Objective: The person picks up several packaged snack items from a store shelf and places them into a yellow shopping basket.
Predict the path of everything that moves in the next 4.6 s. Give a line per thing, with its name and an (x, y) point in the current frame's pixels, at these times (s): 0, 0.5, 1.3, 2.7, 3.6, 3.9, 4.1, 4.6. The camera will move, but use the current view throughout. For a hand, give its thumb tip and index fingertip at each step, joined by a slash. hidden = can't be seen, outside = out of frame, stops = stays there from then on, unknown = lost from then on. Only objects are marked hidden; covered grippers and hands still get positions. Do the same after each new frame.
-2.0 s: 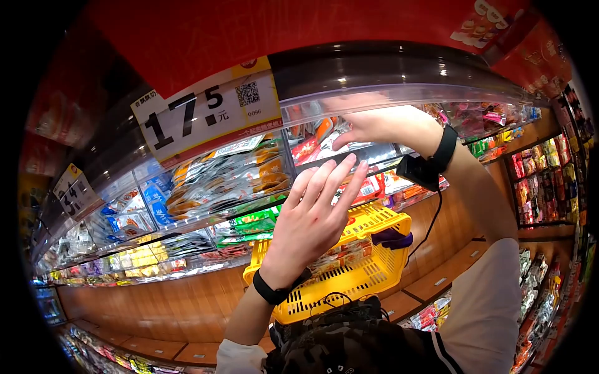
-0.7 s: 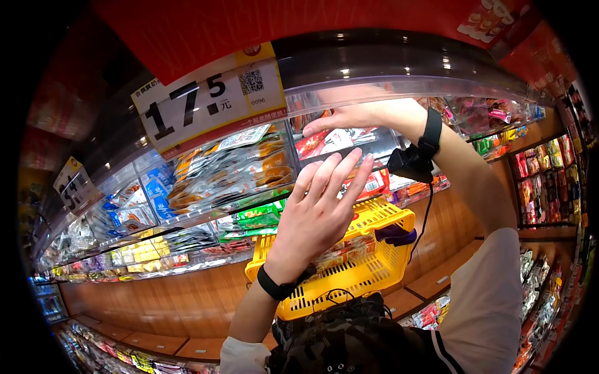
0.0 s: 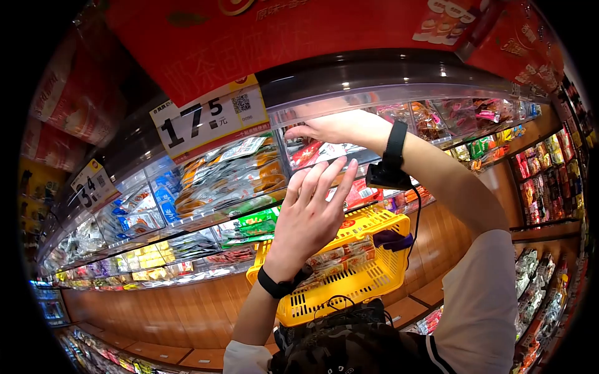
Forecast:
row of orange and silver snack packets: (299, 133) (311, 126) (323, 127) (307, 131) (307, 124) (312, 124) (310, 123) (304, 124)
right hand: (288, 142)/(283, 99) (324, 131)/(322, 99) (354, 102)/(354, 94) (319, 131)/(304, 105) (319, 120)/(302, 90) (325, 120)/(304, 93) (323, 126)/(306, 93) (312, 121)/(308, 96)

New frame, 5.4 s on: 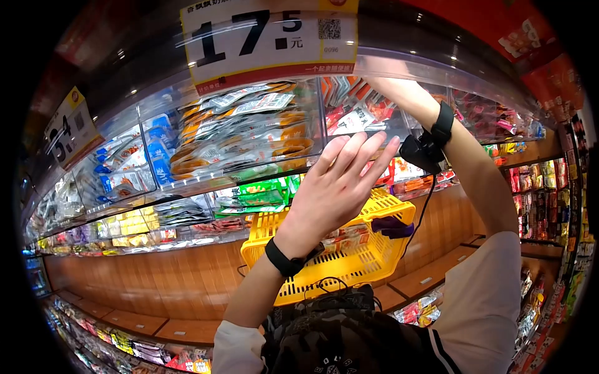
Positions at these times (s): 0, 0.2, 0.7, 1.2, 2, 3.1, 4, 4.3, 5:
row of orange and silver snack packets: (348, 92) (350, 89) (365, 88) stops
left hand: (362, 172)/(392, 141) (361, 173)/(392, 142) (361, 172)/(393, 141) (398, 241)/(423, 221) (365, 286)/(375, 275) (387, 297)/(404, 288) (385, 295)/(402, 285) (384, 292)/(400, 282) (384, 292)/(397, 280)
right hand: (348, 56)/(352, 45) (352, 52)/(352, 44) (369, 104)/(372, 101) (439, 144)/(426, 139) (387, 307)/(383, 300) (400, 87)/(406, 87) (399, 71)/(403, 83) (396, 72)/(396, 69) (411, 72)/(414, 69)

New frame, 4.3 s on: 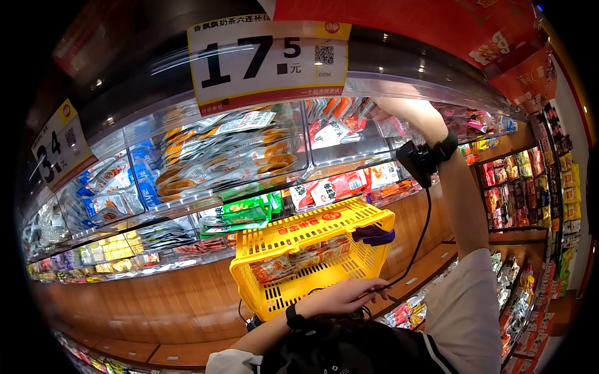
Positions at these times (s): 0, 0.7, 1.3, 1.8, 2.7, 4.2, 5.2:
stack of orange and silver snack packets: (270, 269) (270, 269) (270, 269) (272, 266) (269, 261) (305, 284) (310, 281)
left hand: (375, 294)/(389, 283) (375, 294)/(386, 281) (278, 278)/(281, 270) (275, 281)/(269, 263) (269, 277)/(269, 263) (316, 302)/(301, 247) (332, 288)/(321, 269)
right hand: (370, 86)/(369, 82) (384, 85)/(386, 82) (335, 263)/(332, 260) (285, 270)/(277, 249) (281, 271)/(274, 252) (311, 305)/(293, 288) (322, 251)/(310, 251)

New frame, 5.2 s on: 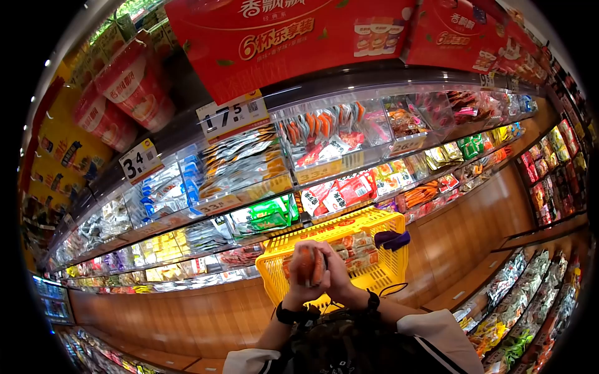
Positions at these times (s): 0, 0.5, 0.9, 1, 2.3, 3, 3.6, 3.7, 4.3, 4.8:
stack of orange and silver snack packets: (310, 266) (313, 257) (314, 242) (315, 231) (292, 139) (296, 149) stops
left hand: (328, 272)/(309, 248) (332, 268)/(309, 249) (323, 266)/(320, 221) (329, 252)/(321, 201) (347, 248)/(358, 217) (352, 253)/(364, 230) (338, 242)/(353, 228) (331, 237)/(345, 225) (276, 274)/(281, 268) (288, 286)/(293, 280)
right hand: (322, 242)/(312, 242) (323, 260)/(313, 233) (320, 262)/(303, 226) (321, 236)/(308, 199) (283, 136)/(291, 128) (289, 130)/(284, 120) (315, 135)/(320, 139) (324, 128)/(323, 130) (337, 268)/(336, 259) (334, 270)/(329, 265)

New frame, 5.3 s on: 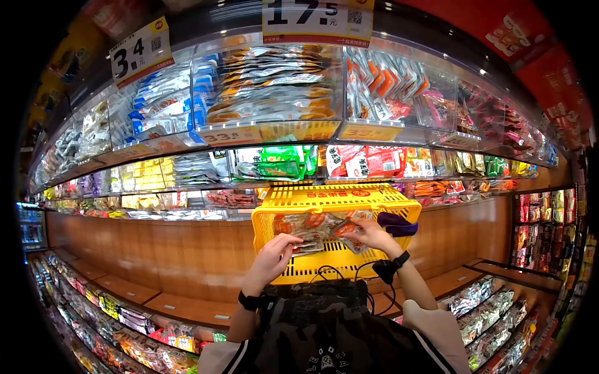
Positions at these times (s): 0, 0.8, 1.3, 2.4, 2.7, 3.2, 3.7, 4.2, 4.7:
bunch of orange and silver snack packets: (350, 232) (349, 251) (333, 240) (394, 221) (447, 115) (413, 102) (373, 91) (379, 98) (381, 98)
left hand: (294, 244)/(299, 234) (302, 224)/(307, 218) (337, 239)/(334, 228) (384, 250)/(399, 174) (417, 148)/(411, 121) (387, 135)/(380, 117) (382, 130)/(378, 113) (382, 134)/(375, 116) (385, 133)/(386, 98)
right hand: (347, 232)/(350, 218) (353, 239)/(348, 231) (337, 228)/(336, 220) (413, 197)/(400, 182) (451, 95)/(449, 91) (410, 73)/(404, 70) (365, 74)/(386, 74) (380, 72)/(389, 64) (381, 82)/(384, 99)

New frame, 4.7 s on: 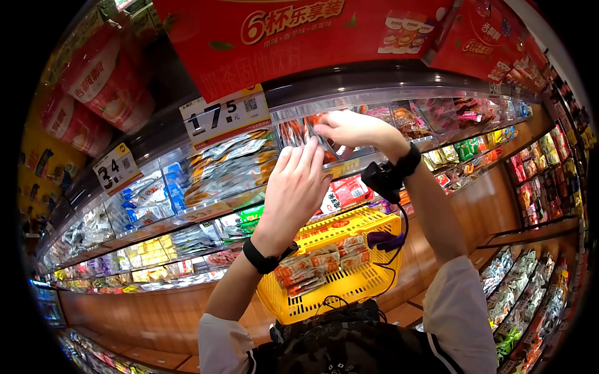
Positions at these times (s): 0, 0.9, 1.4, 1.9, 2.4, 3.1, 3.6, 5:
bunch of orange and silver snack packets: (323, 138) (320, 133) (305, 129) (305, 125) (305, 125) (311, 122) (317, 127) (319, 129)
small bunch of orange and silver snack packets: (353, 251) (353, 251) (353, 251) (352, 256) (353, 257) (359, 260) (378, 134) (334, 136)
left hand: (329, 173)/(320, 142) (342, 157)/(323, 138) (344, 158)/(320, 151) (343, 159)/(319, 152) (344, 160)/(319, 152) (345, 159)/(321, 148) (333, 152)/(321, 149) (330, 149)/(322, 140)
right hand: (317, 126)/(327, 138) (334, 152)/(338, 153) (348, 258)/(347, 255) (355, 264)/(348, 251) (353, 265)/(352, 247) (362, 271)/(361, 258) (360, 110)/(373, 104) (324, 118)/(324, 108)

